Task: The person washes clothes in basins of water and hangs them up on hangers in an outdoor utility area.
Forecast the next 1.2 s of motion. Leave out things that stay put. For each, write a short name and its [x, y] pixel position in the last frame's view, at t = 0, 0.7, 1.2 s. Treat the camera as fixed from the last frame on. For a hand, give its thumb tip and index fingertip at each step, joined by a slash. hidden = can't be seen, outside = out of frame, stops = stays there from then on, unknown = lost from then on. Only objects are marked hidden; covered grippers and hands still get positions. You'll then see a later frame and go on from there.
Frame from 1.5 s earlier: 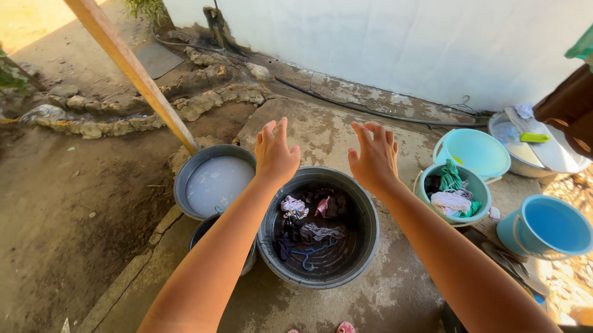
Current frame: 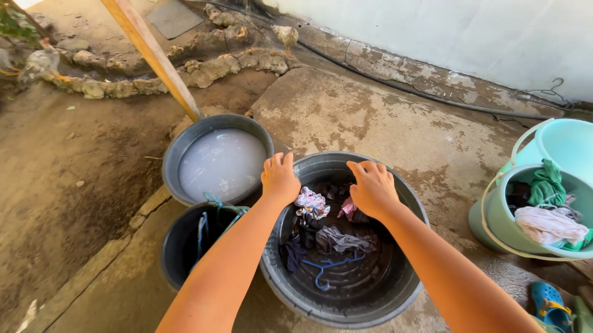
left hand: [291, 176]/[289, 154] [301, 191]/[300, 174] [305, 199]/[304, 184]
right hand: [352, 186]/[350, 161] [340, 197]/[335, 176] [343, 197]/[338, 179]

